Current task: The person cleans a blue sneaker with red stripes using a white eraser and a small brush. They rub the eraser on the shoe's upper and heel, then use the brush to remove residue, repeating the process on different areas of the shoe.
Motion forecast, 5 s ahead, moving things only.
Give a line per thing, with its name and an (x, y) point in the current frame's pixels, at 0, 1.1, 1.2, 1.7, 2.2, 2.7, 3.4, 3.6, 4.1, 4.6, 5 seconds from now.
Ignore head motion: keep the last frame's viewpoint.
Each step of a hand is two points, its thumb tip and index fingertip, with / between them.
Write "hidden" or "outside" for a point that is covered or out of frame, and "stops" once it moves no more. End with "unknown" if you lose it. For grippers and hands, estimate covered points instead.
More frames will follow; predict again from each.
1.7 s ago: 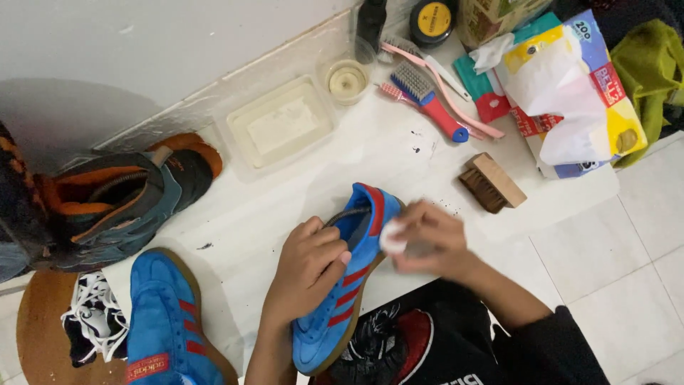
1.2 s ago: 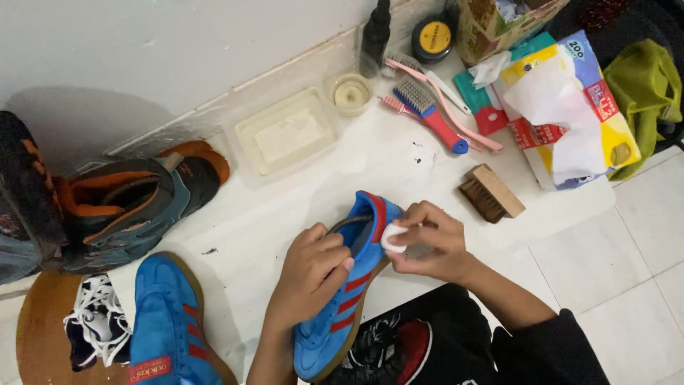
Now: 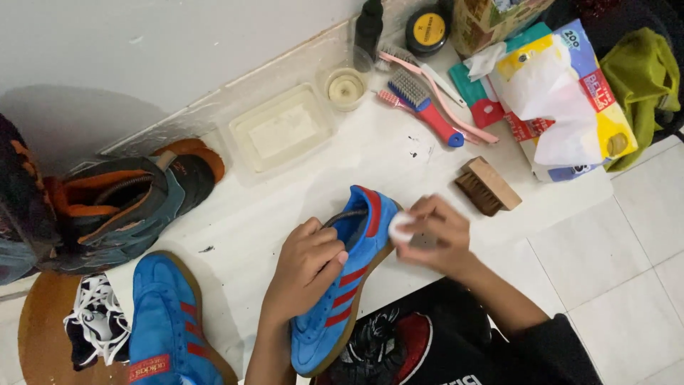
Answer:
white eraser: (401, 226) (390, 251) (404, 220) (392, 244) (389, 240) (397, 218) (395, 246) (392, 251) (405, 213) (398, 212) (393, 213)
right hand: (392, 242)/(401, 227) (384, 262)/(388, 254) (396, 232)/(405, 219) (386, 263)/(392, 248) (383, 255)/(388, 246) (385, 243)/(393, 225) (387, 266)/(393, 247) (385, 274)/(391, 254) (395, 225)/(404, 218) (388, 226)/(399, 215) (385, 223)/(392, 213)

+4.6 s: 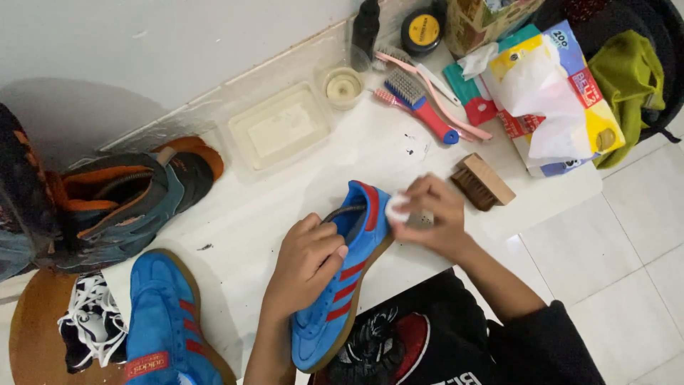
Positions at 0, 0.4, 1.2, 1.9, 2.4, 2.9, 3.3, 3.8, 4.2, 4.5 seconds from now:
blue sneaker with red stripes: (342, 276) (343, 277) (345, 279) (343, 276) (342, 276) (342, 275) (343, 277) (350, 282) (378, 297) (416, 298)
white eraser: (397, 209) (391, 210) (397, 188) (401, 195) (401, 217) (396, 239) (409, 236) (450, 191) stops
wooden shoe brush: (483, 182) (483, 182) (483, 182) (483, 182) (483, 182) (483, 182) (483, 182) (483, 182) (479, 177) (508, 201)
left hand: (343, 243)/(325, 266) (345, 244)/(326, 265) (348, 247)/(330, 268) (346, 244)/(327, 265) (345, 243)/(327, 265) (342, 242)/(324, 264) (344, 243)/(327, 266) (356, 252)/(338, 274) (394, 277)/(374, 291) (441, 293)/(418, 296)
right hand: (387, 222)/(397, 211) (383, 219)/(391, 209) (389, 198)/(395, 191) (393, 205)/(401, 198) (392, 229)/(400, 218) (389, 252)/(396, 242) (401, 248)/(409, 238) (451, 199)/(452, 199) (472, 188)/(492, 171) (494, 204)/(520, 182)

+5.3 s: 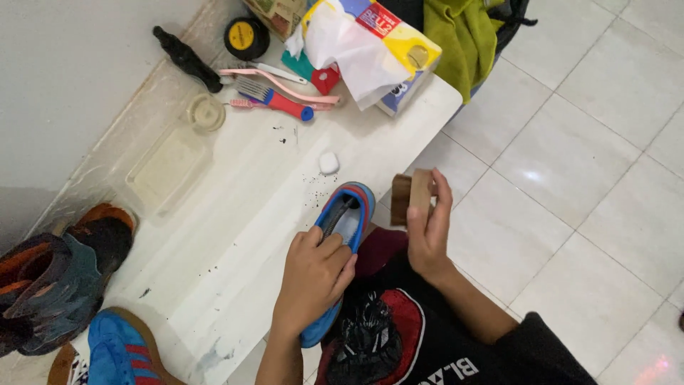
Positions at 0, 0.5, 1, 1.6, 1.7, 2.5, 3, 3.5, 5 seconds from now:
blue sneaker with red stripes: (333, 263) (326, 267) (320, 266) (316, 263) (316, 263) (318, 262) (311, 260) (311, 261) (280, 278)
wooden shoe brush: (411, 199) (375, 230) (369, 238) (373, 224) (376, 217) (392, 181) (364, 178) (345, 249) (404, 197)
left hand: (356, 255)/(341, 267) (342, 252)/(329, 267) (325, 247)/(316, 263) (323, 243)/(317, 265) (323, 243)/(317, 264) (330, 245)/(318, 267) (321, 242)/(310, 264) (317, 242)/(307, 266) (259, 261)/(262, 282)
right hand: (416, 208)/(435, 172) (374, 241)/(394, 212) (367, 249)/(380, 225) (376, 238)/(410, 207) (378, 223)/(401, 198) (407, 186)/(402, 179) (376, 189)/(369, 192) (378, 186)/(371, 193) (415, 200)/(419, 180)

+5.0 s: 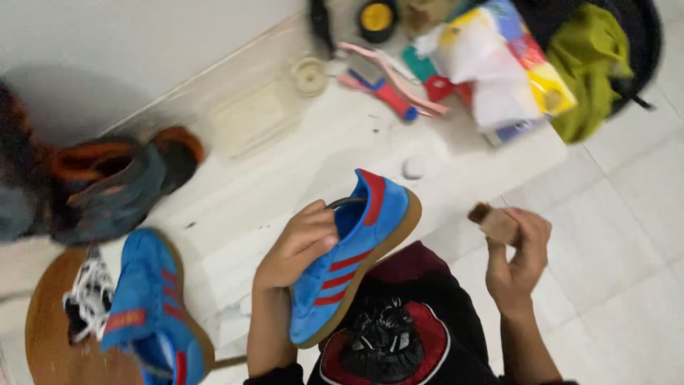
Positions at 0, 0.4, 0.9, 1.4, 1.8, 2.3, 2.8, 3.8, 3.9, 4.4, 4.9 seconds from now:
blue sneaker with red stripes: (352, 258) (303, 266) (274, 277) (255, 282) (253, 285) (250, 287) (251, 286) (249, 288) (251, 290) (257, 288) (258, 287)
wooden shoe brush: (493, 222) (440, 224) (410, 215) (387, 197) stops
left hand: (339, 234)/(329, 255) (283, 238)/(271, 251) (245, 252)/(246, 263) (226, 266)/(234, 275) (223, 270)/(233, 279) (219, 276)/(231, 284) (221, 275)/(230, 283) (221, 278)/(233, 286) (225, 277)/(235, 285) (231, 274)/(240, 283) (231, 271)/(241, 282)
right hand: (492, 229)/(508, 211) (444, 227)/(455, 196) (412, 210)/(415, 192) (282, 291)/(275, 245) (280, 290)/(267, 249) (283, 296)/(275, 252) (290, 300)/(285, 263) (284, 294)/(283, 257) (285, 291)/(289, 253) (294, 292)/(292, 262) (305, 282)/(304, 255)

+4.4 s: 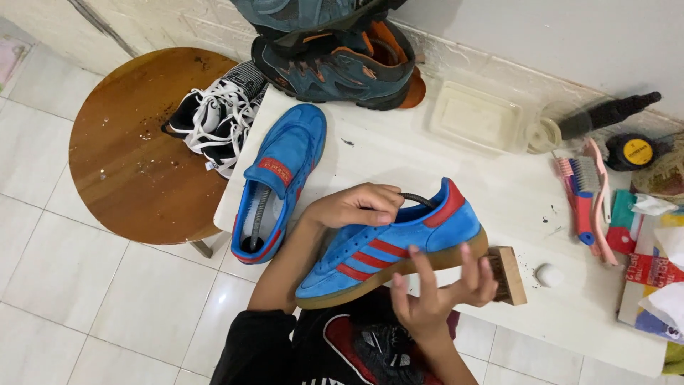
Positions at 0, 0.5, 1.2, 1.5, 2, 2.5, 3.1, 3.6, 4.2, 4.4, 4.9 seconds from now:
blue sneaker with red stripes: (392, 247) (393, 247) (392, 249) (395, 251) (407, 258) stops
white eraser: (548, 274) (548, 274) (548, 274) (555, 277) (522, 282) (428, 266) (414, 288) (408, 288) (414, 279) (412, 280) (401, 295)
left hand: (392, 220)/(373, 227) (394, 217)/(374, 227) (412, 208)/(392, 224) (417, 216)/(388, 225) (429, 230)/(402, 242) (423, 222)/(405, 244) (432, 233)/(412, 252) (424, 227)/(406, 243) (427, 226)/(404, 246) (428, 226)/(406, 247) (413, 233)/(409, 247)
right hand: (400, 275)/(413, 250) (411, 275)/(422, 254) (548, 271)/(555, 263) (543, 276)/(560, 273) (502, 279)/(521, 277) (419, 267)/(423, 260) (404, 300)/(414, 282) (395, 303)/(407, 283) (401, 292)/(405, 279) (402, 290)/(406, 278) (388, 309)/(390, 292)

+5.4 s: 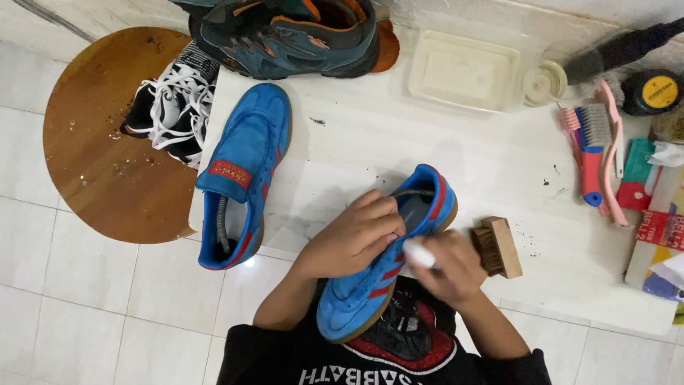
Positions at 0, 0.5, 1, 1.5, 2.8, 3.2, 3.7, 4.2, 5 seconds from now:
white eraser: (418, 253) (396, 279) (399, 275) (403, 266) (399, 268) (388, 284) (383, 296) (387, 286) (414, 254)
right hand: (410, 262)/(421, 244) (391, 288)/(393, 273) (388, 282)/(388, 272) (394, 272)/(401, 255) (389, 276)/(399, 255) (377, 291)/(387, 282) (375, 306)/(377, 298) (375, 298)/(389, 285) (404, 262)/(410, 240)

